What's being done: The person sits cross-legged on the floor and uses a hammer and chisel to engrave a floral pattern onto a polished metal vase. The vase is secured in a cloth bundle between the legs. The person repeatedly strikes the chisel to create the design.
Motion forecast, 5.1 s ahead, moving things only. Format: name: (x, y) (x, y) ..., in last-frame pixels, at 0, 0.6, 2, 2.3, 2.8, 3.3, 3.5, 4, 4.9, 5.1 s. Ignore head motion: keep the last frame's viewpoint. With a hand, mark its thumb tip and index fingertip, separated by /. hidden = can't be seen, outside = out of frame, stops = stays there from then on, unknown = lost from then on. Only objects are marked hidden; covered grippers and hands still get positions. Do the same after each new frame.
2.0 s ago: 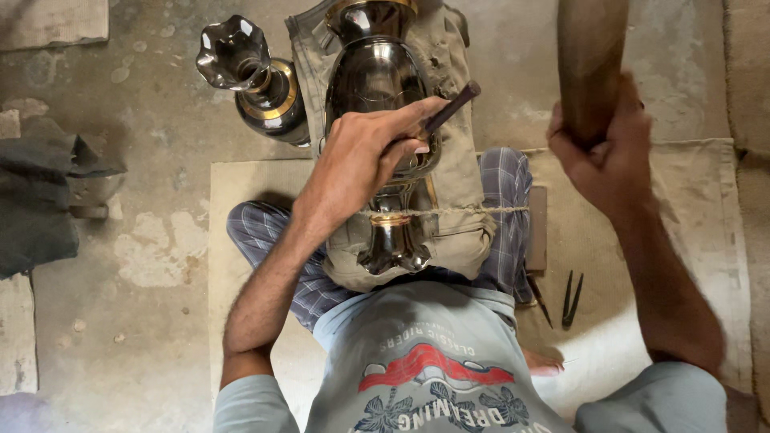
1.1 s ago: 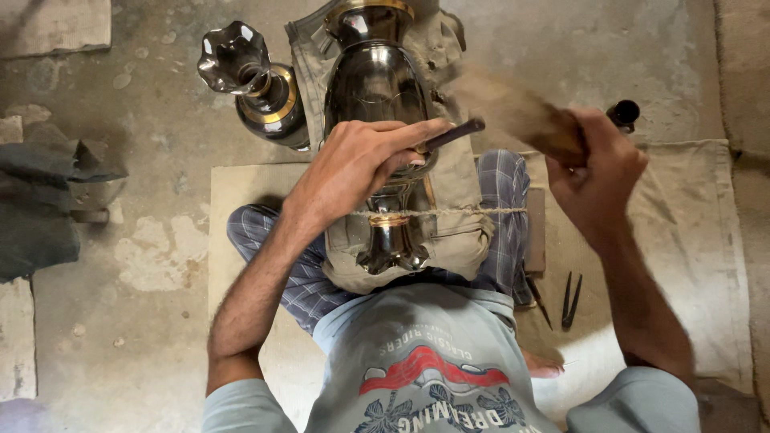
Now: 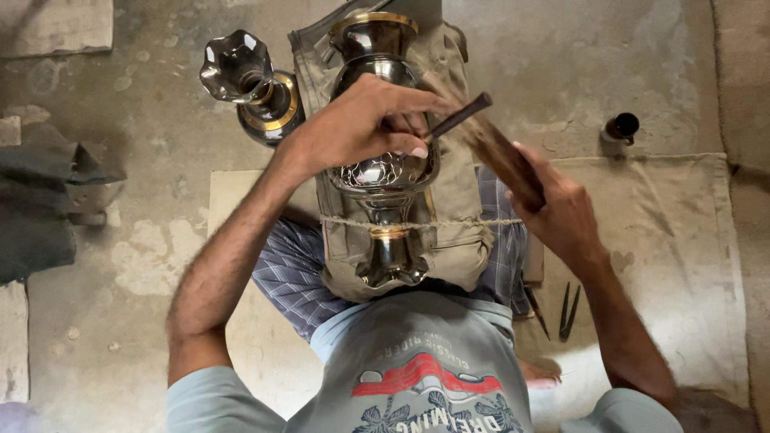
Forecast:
dark metal chisel: (456, 118) (465, 136) (392, 110) (379, 118) (376, 118) (378, 117) (386, 117) (412, 105) (435, 118) (437, 114)
wooden mallet stick: (487, 142) (588, 128) (443, 32) (462, 25) (448, 52) (474, 28) (528, 24) (561, 41) (490, 75) (542, 87)
left hand: (428, 149)/(456, 106) (430, 157)/(466, 122) (405, 140)/(383, 95) (399, 146)/(372, 107) (400, 142)/(364, 105) (400, 142)/(367, 103) (403, 142)/(375, 99) (416, 143)/(404, 92) (422, 156)/(427, 102) (422, 156)/(427, 103)
right hand: (507, 198)/(522, 141) (548, 178)/(587, 133) (549, 50)/(523, 3) (529, 58)/(525, 22) (544, 62)/(511, 20) (539, 63)/(549, 35) (538, 57)/(553, 36) (558, 85)/(550, 26) (563, 111)/(557, 60) (560, 126)/(570, 72)

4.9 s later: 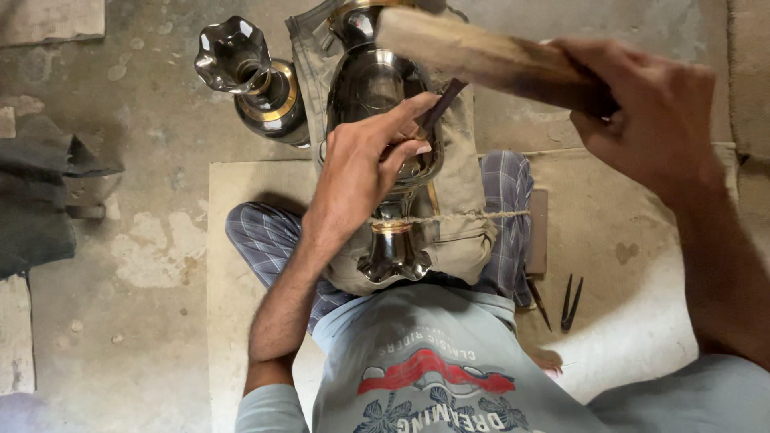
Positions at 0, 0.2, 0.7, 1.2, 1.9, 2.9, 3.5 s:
dark metal chisel: (438, 108) (440, 104) (438, 88) (472, 134) (475, 130) (453, 96) (409, 80)
wooden mallet stick: (496, 63) (549, 75) (530, 73) (650, 94) (535, 147) (607, 63) (612, 5)
left hand: (425, 148)/(430, 91) (425, 148)/(430, 93) (423, 131)/(433, 74) (434, 156)/(474, 123) (436, 155)/(476, 118) (429, 133)/(446, 84) (416, 126)/(408, 73)
right hand: (570, 101)/(566, 47) (567, 116)/(579, 60) (552, 147)/(566, 90) (541, 162)/(577, 137) (530, 183)/(546, 150) (565, 138)/(601, 93) (574, 52)/outside

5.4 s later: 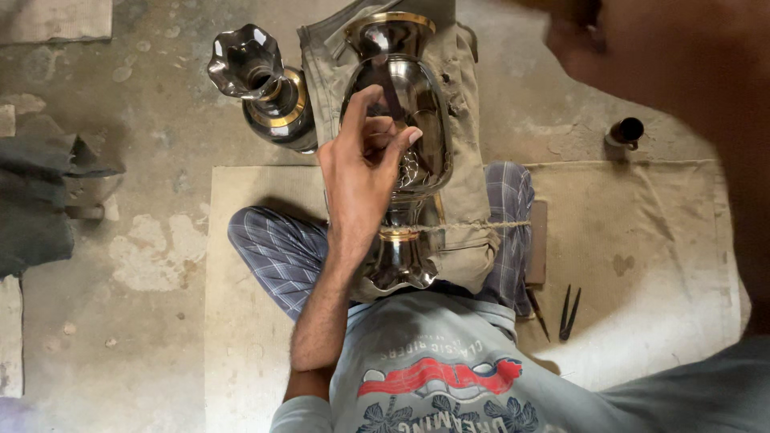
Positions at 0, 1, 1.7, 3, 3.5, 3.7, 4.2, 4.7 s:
dark metal chisel: (392, 106) (412, 93) (428, 98) (479, 144) (480, 158) (474, 177) (482, 166) (477, 179)
wooden mallet stick: (553, 7) (570, 18) (600, 35) (567, 149) (632, 169) (660, 240) (499, 209) (538, 211)
left hand: (414, 132)/(383, 92) (420, 135)/(404, 82) (429, 142)/(422, 89) (437, 162)/(478, 135) (440, 166)/(485, 140) (428, 167)/(480, 157) (442, 174)/(486, 149) (439, 178)/(484, 164)
right hand: (560, 29)/(575, 25) (564, 54)/(566, 2) (588, 83)/(599, 33) (551, 200)/(577, 182) (543, 211)/(572, 195) (549, 207)/(566, 209) (496, 242)/(518, 197) (521, 228)/(553, 217)

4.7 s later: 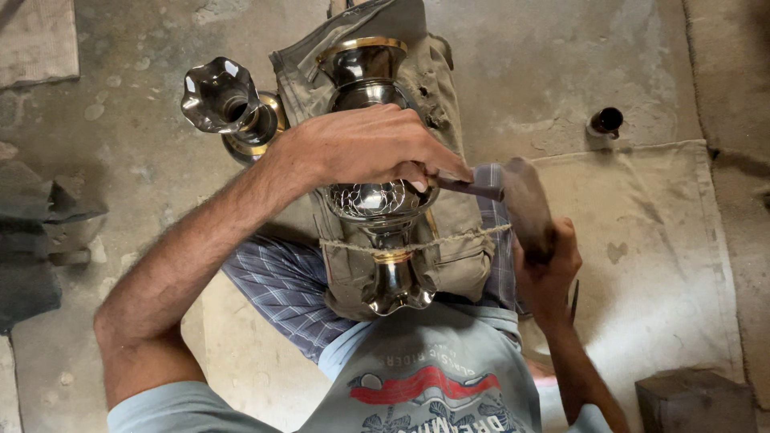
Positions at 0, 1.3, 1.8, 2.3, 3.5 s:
dark metal chisel: (466, 188) (457, 144) (448, 127) (426, 104) (442, 115)
wooden mallet stick: (528, 209) (599, 164) (538, 121) (524, 65) (603, 65)
left hand: (427, 191)/(471, 173) (423, 168)/(457, 129) (423, 160)/(449, 110) (412, 147)/(418, 99) (420, 159)/(433, 109)
right hand: (514, 228)/(543, 213) (526, 215)/(553, 187) (574, 166)/(600, 125) (586, 115)/(587, 55) (567, 135)/(586, 91)

